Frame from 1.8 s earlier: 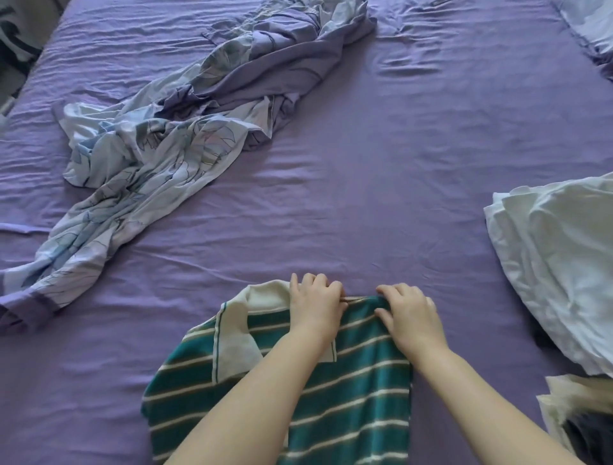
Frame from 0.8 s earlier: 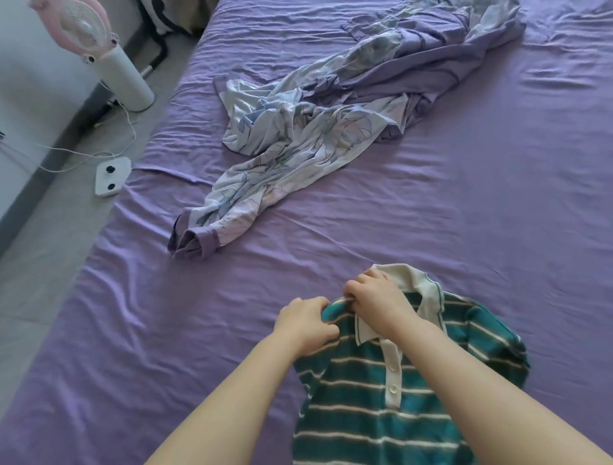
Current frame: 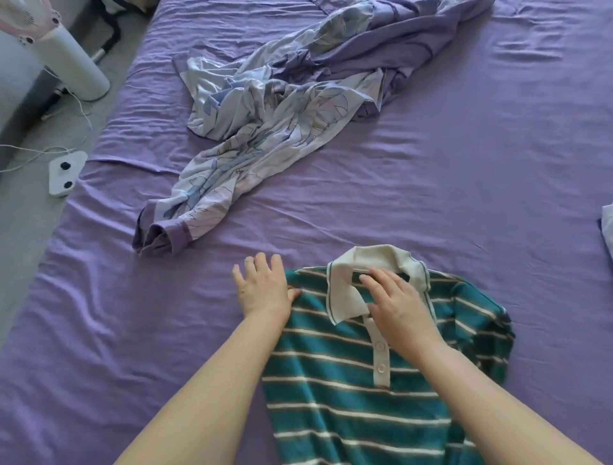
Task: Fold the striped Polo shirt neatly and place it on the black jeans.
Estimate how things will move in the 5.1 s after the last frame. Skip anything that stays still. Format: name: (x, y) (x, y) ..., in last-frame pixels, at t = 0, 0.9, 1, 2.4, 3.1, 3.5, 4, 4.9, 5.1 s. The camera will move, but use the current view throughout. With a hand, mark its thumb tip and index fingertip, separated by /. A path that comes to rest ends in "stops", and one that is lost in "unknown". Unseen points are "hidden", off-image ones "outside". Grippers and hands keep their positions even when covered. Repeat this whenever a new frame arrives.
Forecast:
green striped polo shirt: (374, 393) (392, 390) (390, 389) (388, 391) (384, 409) (390, 384) (390, 380) (398, 363) (400, 349)
left hand: (298, 284)/(275, 259) (393, 314)/(380, 281) (367, 309)/(351, 274) outside/(385, 435) outside (333, 438)/(335, 427) (342, 429)/(332, 437) (296, 333)/(296, 353) (299, 292)/(296, 321)
right hand: (376, 317)/(367, 285) (476, 311)/(474, 274) (456, 305)/(468, 273) outside/(416, 439) outside (459, 450)/(446, 440) (455, 453)/(458, 451) (478, 337)/(481, 341) (480, 294)/(479, 299)

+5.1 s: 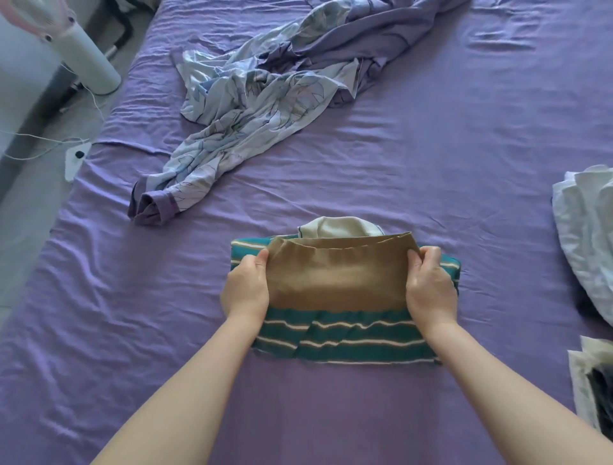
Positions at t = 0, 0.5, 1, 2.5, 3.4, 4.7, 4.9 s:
green striped polo shirt: (343, 297) (338, 284) (337, 289) (332, 292) (331, 286) (279, 289) (276, 290)
left hand: (259, 248)/(258, 274) (276, 225)/(265, 239) (273, 297)/(289, 260) (391, 376)/(404, 350) (407, 332)/(401, 326) (275, 279)/(280, 251) (274, 289)/(265, 250)
right hand: (413, 251)/(416, 257) (400, 231)/(405, 238) (400, 317)/(387, 278) (431, 300)/(419, 291) (441, 280)/(428, 276) (307, 288)/(302, 258) (291, 283)/(305, 252)

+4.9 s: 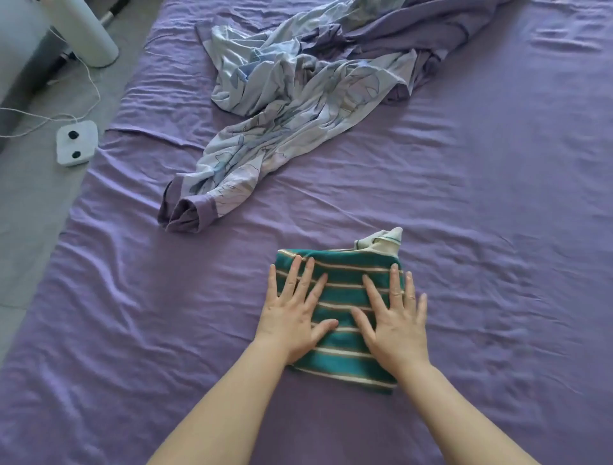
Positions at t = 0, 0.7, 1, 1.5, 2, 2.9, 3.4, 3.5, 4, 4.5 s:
green striped polo shirt: (338, 316) (330, 312) (332, 307) (362, 301) (508, 355) (561, 405) (542, 425) (544, 428) (528, 413) (528, 413)
left hand: (337, 316)/(323, 269) (337, 315)/(319, 274) (315, 299)/(274, 268) (361, 296)/(351, 280) outside outside outside outside outside outside
right hand: (354, 308)/(369, 273) (356, 308)/(372, 271) (366, 307)/(384, 269) (426, 334)/(435, 283) outside outside outside outside outside outside

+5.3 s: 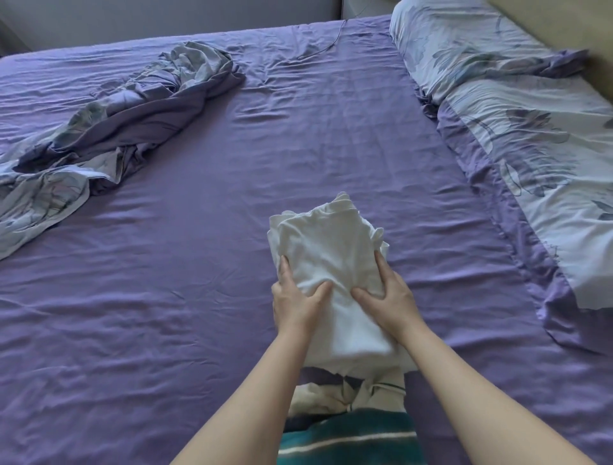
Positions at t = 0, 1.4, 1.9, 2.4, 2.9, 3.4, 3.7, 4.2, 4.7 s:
green striped polo shirt: (350, 441) (350, 441) (350, 441) (350, 441) (350, 441) (350, 441) (350, 441) (350, 441) (279, 392)
folded white clothes: (337, 286) (372, 460) outside outside outside outside outside outside outside
folded beige garment: (316, 398) (316, 398) (316, 398) (316, 398) (316, 398) (316, 398) (316, 398) (316, 398) outside
left hand: (330, 279)/(281, 253) (321, 443)/(272, 411) outside outside outside outside outside/(400, 464) outside/(410, 419) outside/(287, 440)
right hand: (352, 291)/(375, 251) outside/(469, 379) outside outside outside outside outside outside/(465, 454) outside

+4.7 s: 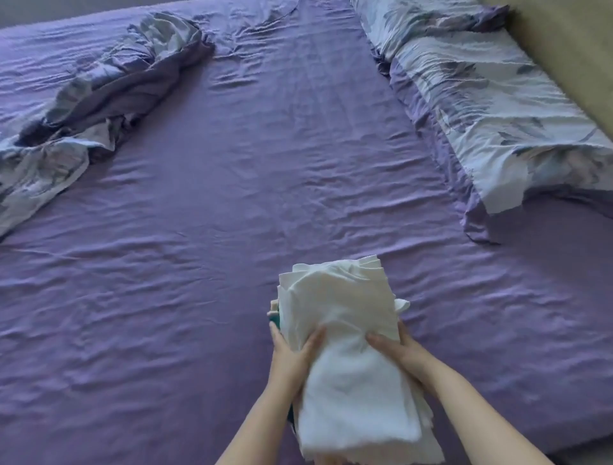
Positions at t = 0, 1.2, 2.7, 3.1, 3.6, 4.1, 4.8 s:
green striped polo shirt: (274, 318) (270, 323) (603, 246) (569, 248) (609, 247) stops
folded white clothes: (350, 360) (344, 359) outside outside outside outside outside
folded beige garment: (328, 459) (324, 462) outside outside (602, 272) hidden hidden
left hand: (327, 329)/(278, 309) (305, 329)/(303, 321) outside/(591, 252) outside/(546, 259) outside outside/(592, 259) outside/(583, 263)
right hand: (367, 339)/(376, 316) (366, 333)/(365, 320) outside outside outside (603, 289)/(596, 264) outside/(602, 266)

